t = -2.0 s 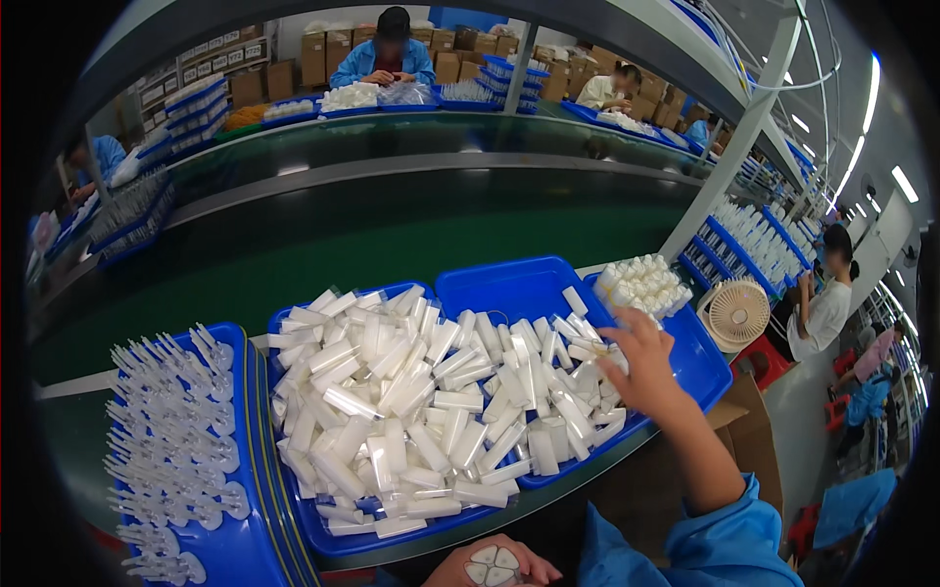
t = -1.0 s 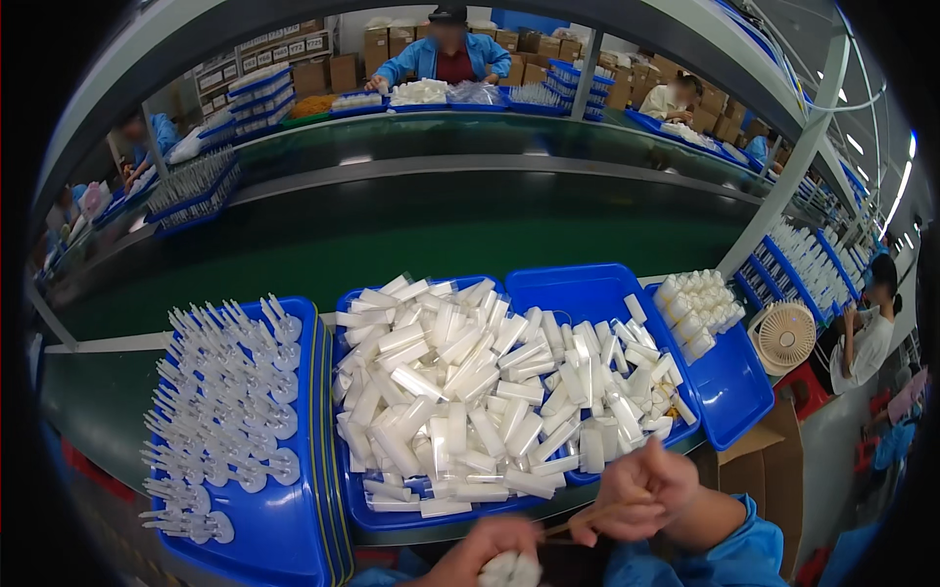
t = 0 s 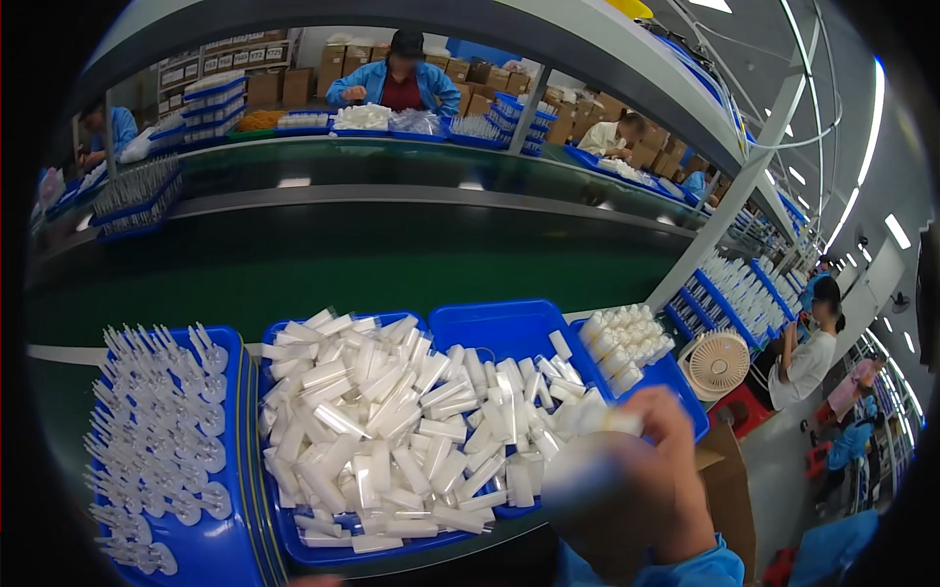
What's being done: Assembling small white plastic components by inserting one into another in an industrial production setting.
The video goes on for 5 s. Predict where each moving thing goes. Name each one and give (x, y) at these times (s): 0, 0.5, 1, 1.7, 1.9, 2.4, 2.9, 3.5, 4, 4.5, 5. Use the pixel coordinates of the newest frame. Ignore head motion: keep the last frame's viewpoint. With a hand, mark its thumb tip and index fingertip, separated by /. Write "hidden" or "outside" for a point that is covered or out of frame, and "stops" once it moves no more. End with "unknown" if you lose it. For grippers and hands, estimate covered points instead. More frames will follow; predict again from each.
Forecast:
white four-tube assembly: (609, 423) (649, 369) (627, 380) stops
translucent pronged base: (184, 505) (180, 504) (160, 519) (433, 585) (443, 586) outside outside outside (425, 586) (436, 574) outside
white plastic tube: hidden hidden (521, 412) (470, 471) (478, 503) (494, 504) (497, 534) (429, 557) (448, 557) (459, 547) (443, 546)
white plastic tube: hidden hidden hidden hidden hidden hidden hidden (399, 427) (442, 467) (466, 505) (452, 577)
left hand: outside (192, 538)/(188, 510) (176, 544)/(161, 521) outside/(437, 582) outside/(450, 586) outside/(450, 585) outside outside/(397, 577) outside/(432, 584) (443, 586)/(449, 582) outside/(424, 579)
right hand: (614, 443)/(619, 414) (643, 364)/(652, 357) (520, 422)/(515, 394) (473, 472)/(457, 452) (484, 501)/(472, 485) (489, 507)/(476, 488) (485, 545)/(485, 534) (433, 442)/(398, 424) (447, 464)/(427, 449) (462, 512)/(461, 500) (447, 578)/(437, 565)

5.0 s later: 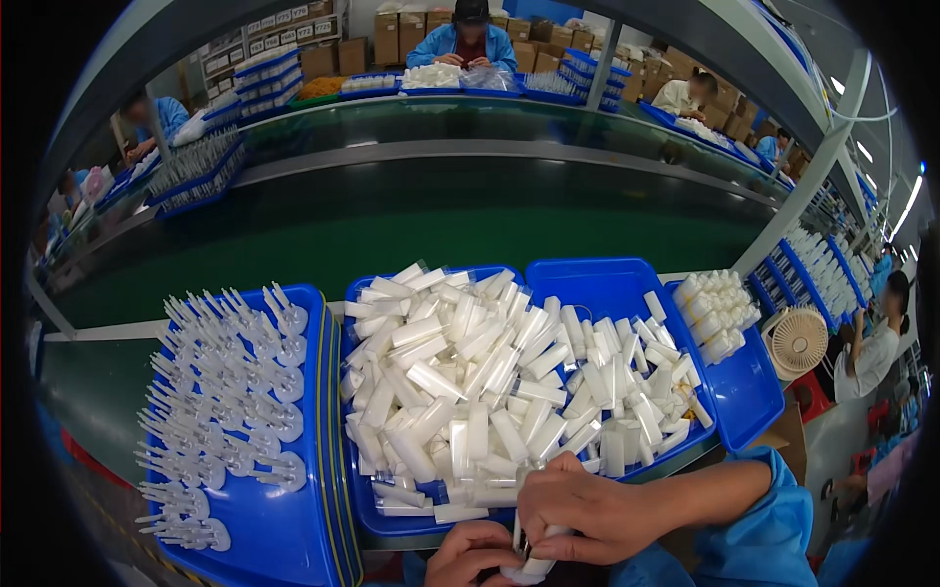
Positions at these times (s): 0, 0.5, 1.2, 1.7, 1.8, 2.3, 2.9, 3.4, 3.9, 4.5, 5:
translucent pronged base: (523, 572) (507, 553) (528, 544) (534, 565) (533, 567) (518, 549) (538, 551) (558, 562) (565, 577) (566, 582) (551, 552)
white plastic tube: (537, 515) (520, 513) (551, 510) (545, 507) (544, 507) (537, 504) (561, 512) (592, 528) hidden hidden hidden
white plastic tube: (545, 550) (514, 510) (523, 503) (515, 502) (514, 502) (506, 500) (530, 507) (554, 522) hidden hidden hidden
white plastic tube: hidden (483, 368) (557, 459) (565, 531) (556, 537) (531, 505) (554, 513) hidden hidden hidden hidden
white plastic tube: hidden hidden hidden hidden hidden (471, 345) (558, 451) (590, 491) (595, 515) (586, 550) hidden
left hand: (526, 572)/(512, 551) (516, 560)/(501, 546) (532, 550)/(535, 548) (544, 568)/(526, 547) (541, 568)/(521, 545) (526, 551)/(511, 542) (548, 559)/(539, 548) (563, 559)/(567, 553) (565, 578)/(565, 567) (542, 576)/(551, 491) (588, 570)/(585, 534)
right hand: (539, 551)/(531, 537) (503, 383)/(488, 366) (556, 464)/(553, 448) (565, 535)/(558, 521) (553, 541)/(544, 529) (497, 348)/(468, 329) (550, 455)/(522, 409) (584, 470)/(580, 466) (588, 513)/(584, 504) (581, 553)/(568, 526) (565, 584)/(549, 558)

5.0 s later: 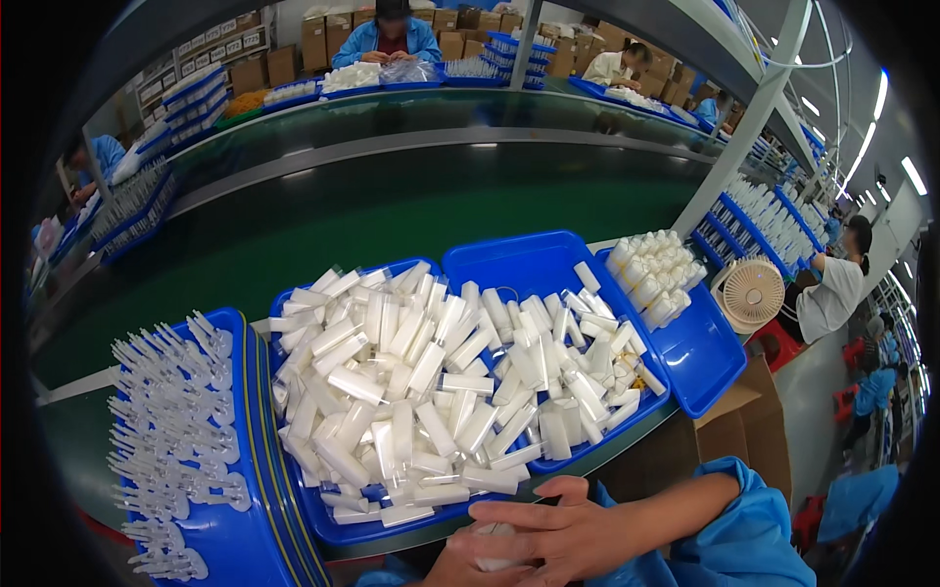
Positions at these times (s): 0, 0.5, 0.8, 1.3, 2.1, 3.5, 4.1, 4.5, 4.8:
translucent pronged base: (495, 550) (485, 554) (484, 553) (461, 540) (472, 548) (688, 286) (675, 291) stops
translucent pronged base: (231, 492) (231, 492) (231, 492) (231, 492) (231, 492) (232, 494) (254, 570) (439, 552) (467, 554)
white plastic tube: hidden hidden hidden hidden hidden hidden (422, 378) (477, 370) (486, 439)
thin yellow rubber band: hidden hidden (631, 373) (607, 404) (522, 550) hidden hidden hidden hidden
left hand: (540, 564)/(532, 526) (533, 580)/(516, 557) (536, 575)/(518, 554) (521, 533)/(507, 525) (499, 539)/(405, 466) (243, 538)/(223, 514) outside/(254, 581) (461, 564)/(434, 547) (483, 561)/(476, 552)
right hand: (519, 580)/(481, 560) (633, 359)/(636, 344) (635, 380)/(640, 370) (606, 413)/(606, 409) outside (676, 278)/(685, 271) (443, 377)/(428, 364) (463, 393)/(452, 344) (476, 430)/(455, 358)

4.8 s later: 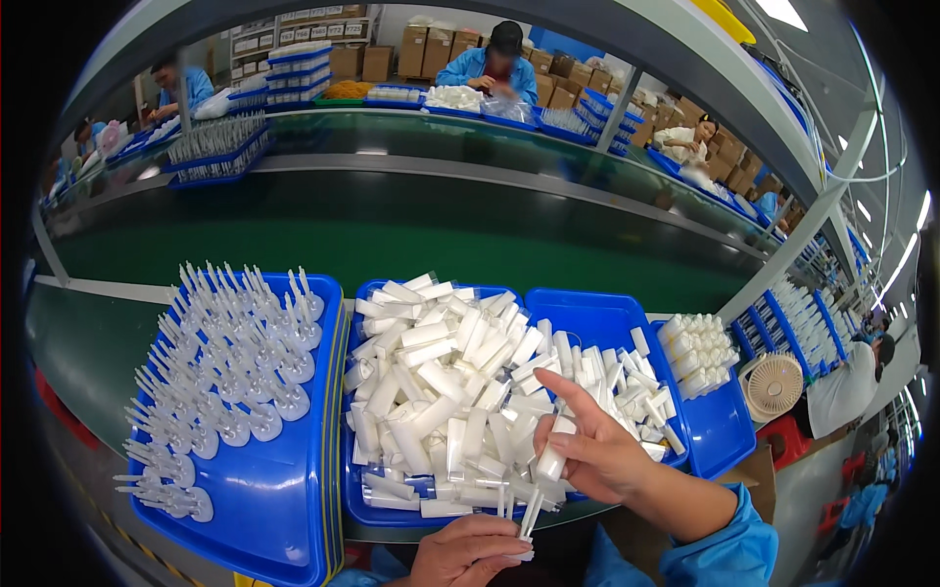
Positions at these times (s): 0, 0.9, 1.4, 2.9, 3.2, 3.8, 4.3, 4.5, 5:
translucent pronged base: (515, 546) (517, 568) (458, 530) (479, 552) (453, 526) (452, 518) (481, 518) (487, 520) (491, 524)
white plastic tube: (555, 449) (546, 532) (471, 487) hidden (472, 481) (477, 477) (510, 483) (516, 487) (520, 491)
white plastic tube: hidden hidden (433, 375) (509, 522) (467, 478) (465, 474) (485, 477) (489, 480) (493, 483)
white plastic tube: hidden hidden hidden hidden hidden (463, 389) (513, 426) (521, 433) (529, 437)
left hand: (522, 557)/(520, 547) (524, 573)/(520, 563) (463, 536)/(441, 517) (478, 553)/(474, 534) (463, 530)/(446, 512) (454, 520)/(451, 511) (486, 522)/(488, 517) (487, 524)/(492, 520) (492, 526)/(494, 525)
right hand: (556, 437)/(541, 377) (540, 525)/(538, 518) (451, 384)/(448, 361) (510, 532)/(500, 513) (450, 399)/(433, 368) (479, 396)/(449, 369) (514, 390)/(515, 403) (516, 396)/(515, 410) (520, 403)/(525, 416)

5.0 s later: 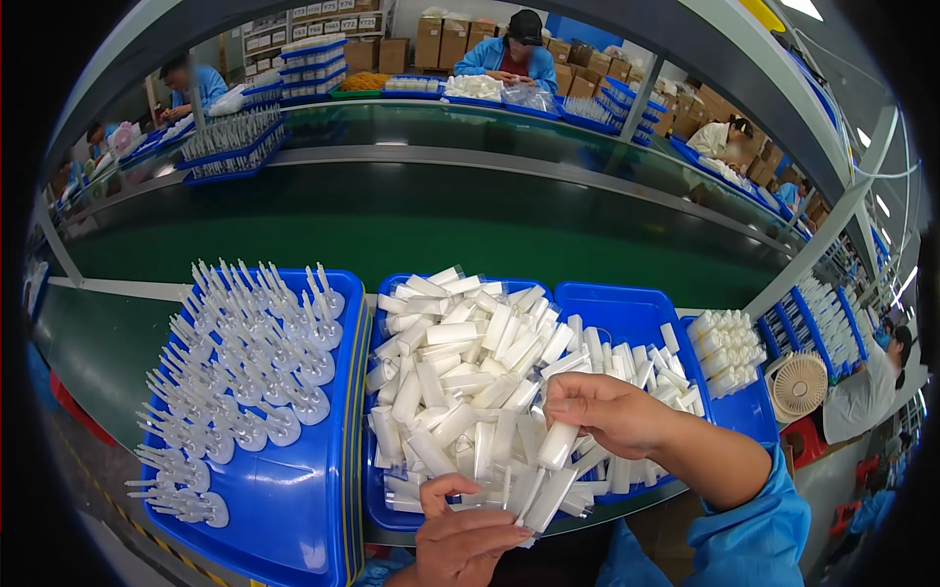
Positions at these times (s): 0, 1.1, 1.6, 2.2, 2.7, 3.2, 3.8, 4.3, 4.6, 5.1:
translucent pronged base: (519, 534) (476, 529) (508, 540) (545, 550) (562, 583) (579, 584) (573, 574) (562, 562) (549, 546) (543, 498)
white plastic tube: (549, 499) (503, 485) (529, 500) (575, 516) (600, 559) hidden hidden hidden hidden hidden
white plastic tube: (521, 490) hidden (496, 487) (540, 500) (566, 539) hidden hidden hidden hidden hidden
white plastic tube: (560, 442) (488, 483) (521, 497) (564, 511) hidden hidden hidden hidden hidden hidden
white plastic tube: hidden (445, 335) (531, 404) (587, 449) (616, 513) (607, 579) hidden hidden hidden hidden
tangled yellow rubber bands: hidden hidden hidden hidden hidden hidden hidden hidden (670, 391) (617, 466)
left hand: (519, 535)/(521, 534) (487, 539)/(463, 517) (514, 546)/(504, 530) (555, 558)/(546, 546) outside (535, 561)/(528, 542) outside/(587, 585) (585, 586)/(582, 559) (579, 563)/(574, 534) (573, 500)/(553, 477)
right hand: (552, 406)/(555, 420) (461, 352)/(444, 320) (529, 383)/(516, 377) (590, 435)/(570, 420) (618, 512)/(612, 503) (601, 585)/(604, 576) (707, 458)/(704, 443) (679, 407)/(682, 402) (656, 394)/(655, 386) (602, 462)/(601, 454)

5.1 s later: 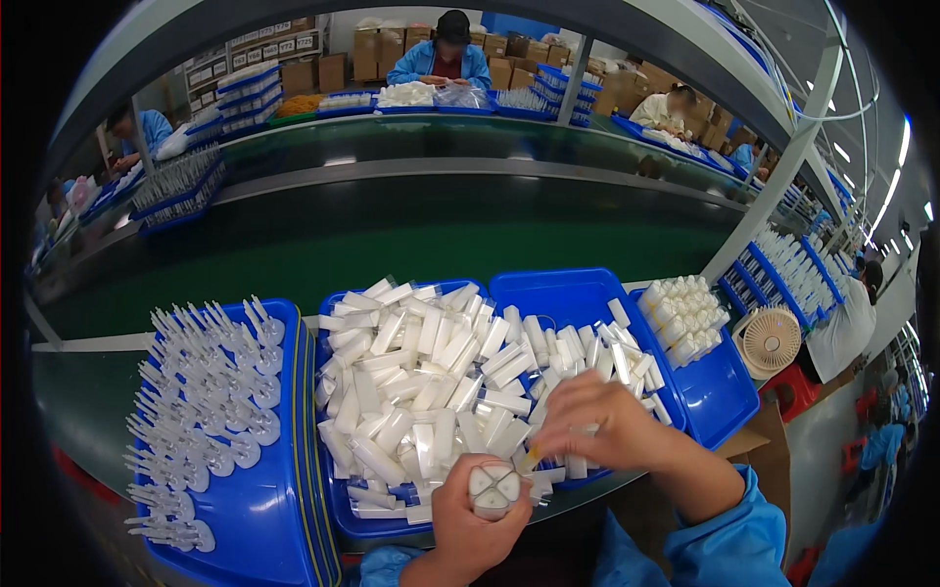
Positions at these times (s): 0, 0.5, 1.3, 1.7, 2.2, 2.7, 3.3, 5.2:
translucent pronged base: (493, 492) (493, 476) (446, 499) (444, 524) (478, 535) (481, 507) (512, 519) (720, 330)
tangled yellow rubber bands: (533, 456) (555, 300) (512, 235) stops
thin yellow rubber band: hidden hidden hidden hidden (638, 364) (583, 437) (532, 544) hidden
left hand: (526, 491)/(499, 471) (512, 467)/(488, 446) (502, 500)/(470, 469) (495, 526)/(477, 508) (522, 540)/(506, 518) (535, 512)/(516, 480) (524, 521)/(460, 438) (209, 554)/(191, 532)
right hand: (546, 450)/(543, 442) (574, 296)/(567, 275) (550, 272)/(541, 255) (655, 380)/(651, 369) (635, 363)/(638, 358) (587, 446)/(589, 447) outside (716, 323)/(721, 327)

